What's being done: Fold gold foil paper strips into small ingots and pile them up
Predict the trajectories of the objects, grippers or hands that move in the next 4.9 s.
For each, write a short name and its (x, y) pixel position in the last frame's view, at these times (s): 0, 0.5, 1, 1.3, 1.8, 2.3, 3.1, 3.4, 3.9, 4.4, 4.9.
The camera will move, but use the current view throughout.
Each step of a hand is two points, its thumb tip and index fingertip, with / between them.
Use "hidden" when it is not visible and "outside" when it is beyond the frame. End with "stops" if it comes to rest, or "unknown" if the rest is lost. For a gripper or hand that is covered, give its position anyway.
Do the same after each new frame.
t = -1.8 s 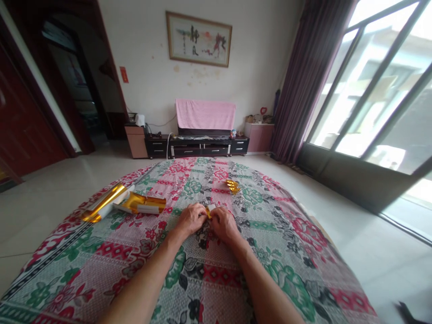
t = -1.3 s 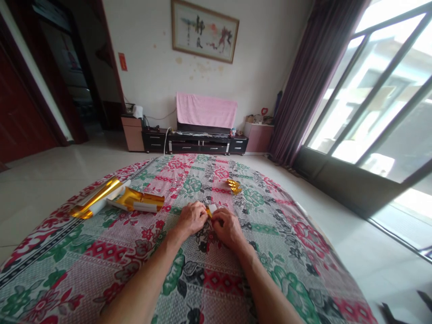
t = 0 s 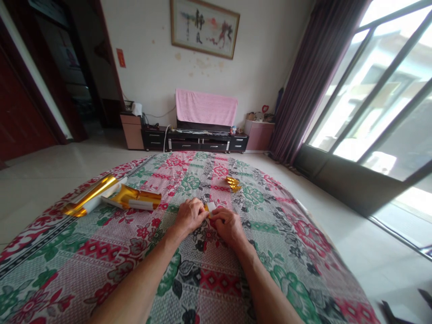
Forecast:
left hand: (207, 212)/(202, 215) (206, 211)/(202, 215) (205, 211)/(203, 213) (205, 211)/(203, 213) (201, 211)/(203, 211) (200, 210)/(203, 209) (200, 212)/(205, 206) (201, 211)/(210, 199) (201, 210)/(207, 194) (203, 214)/(203, 213) (204, 215)/(204, 209)
right hand: (219, 220)/(209, 222) (219, 220)/(209, 219) (217, 220)/(207, 220) (218, 220)/(207, 220) (218, 220)/(207, 220) (217, 220)/(207, 220) (218, 220)/(209, 222) (220, 213)/(213, 202) (212, 209)/(206, 209) (213, 211)/(210, 212) (213, 211)/(211, 210)

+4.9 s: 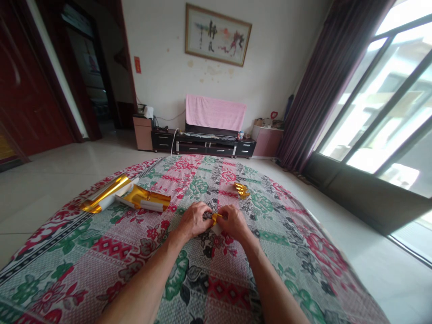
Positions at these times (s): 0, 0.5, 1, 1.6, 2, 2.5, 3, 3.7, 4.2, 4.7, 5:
left hand: (212, 220)/(212, 214) (212, 219)/(214, 219) (209, 218)/(217, 218) (205, 218)/(213, 220) (207, 219)/(213, 220) (211, 216)/(213, 218) (207, 216)/(212, 219) (213, 215)/(212, 218) (212, 214)/(212, 219) (212, 214)/(211, 219) (209, 211)/(211, 219)
right hand: (221, 217)/(219, 216) (224, 211)/(220, 211) (222, 214)/(217, 213) (216, 229)/(212, 222) (216, 224)/(212, 223) (217, 221)/(215, 220) (221, 217)/(216, 219) stops

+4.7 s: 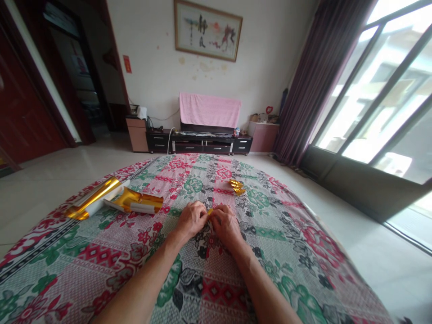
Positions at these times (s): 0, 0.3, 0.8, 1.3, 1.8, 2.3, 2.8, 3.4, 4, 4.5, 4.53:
left hand: (207, 214)/(206, 218) (203, 211)/(205, 219) (205, 215)/(207, 217) (205, 215)/(207, 217) (205, 216)/(207, 217) (207, 215)/(212, 216) (208, 215)/(211, 218) (207, 217)/(213, 217) (204, 221)/(212, 218) stops
right hand: (214, 217)/(209, 218) (214, 215)/(209, 219) (213, 216)/(209, 217) (215, 219)/(209, 219) (223, 213)/(214, 210) (220, 210)/(215, 210) (219, 214)/(213, 214) (221, 213)/(215, 214) (217, 223)/(211, 218) stops

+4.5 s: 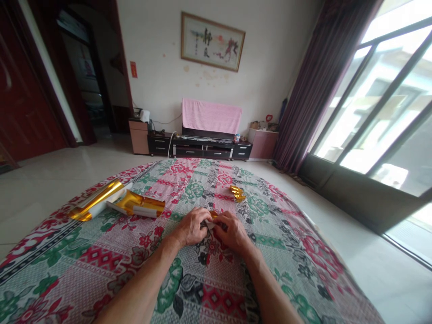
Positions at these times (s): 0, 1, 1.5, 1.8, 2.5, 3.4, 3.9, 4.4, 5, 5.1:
left hand: (204, 227)/(212, 223) (211, 220)/(211, 223) (210, 220)/(210, 222) (210, 220)/(210, 223) (210, 220)/(210, 222) (201, 221)/(211, 217) (202, 215)/(208, 215) (203, 221)/(209, 224) (205, 222)/(208, 223) (204, 223)/(207, 227)

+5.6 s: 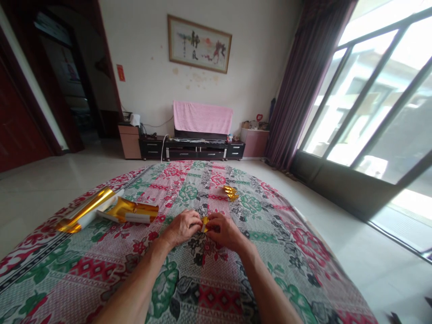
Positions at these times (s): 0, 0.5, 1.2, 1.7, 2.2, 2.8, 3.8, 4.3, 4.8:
left hand: (200, 226)/(203, 229) (199, 226)/(203, 228) (197, 228)/(204, 224) (199, 226)/(205, 220) (200, 223)/(208, 222) (201, 217)/(207, 211) (199, 219)/(206, 212) (201, 218)/(204, 212) (201, 218)/(205, 218)
right hand: (210, 232)/(205, 230) (210, 231)/(205, 230) (208, 227)/(206, 232) (209, 225)/(206, 230) (210, 226)/(206, 228) (214, 221)/(209, 217) stops

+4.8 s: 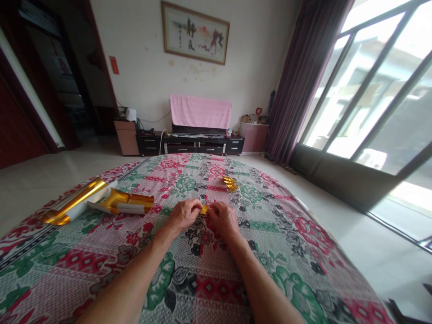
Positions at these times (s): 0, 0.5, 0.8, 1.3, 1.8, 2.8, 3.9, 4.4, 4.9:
right hand: (210, 210)/(209, 209) (211, 209)/(210, 211) (211, 208)/(210, 212) (211, 208)/(211, 214) (211, 208)/(211, 213) (211, 208)/(210, 213) (210, 209)/(213, 208) (219, 209)/(216, 209) (208, 208)/(211, 206)

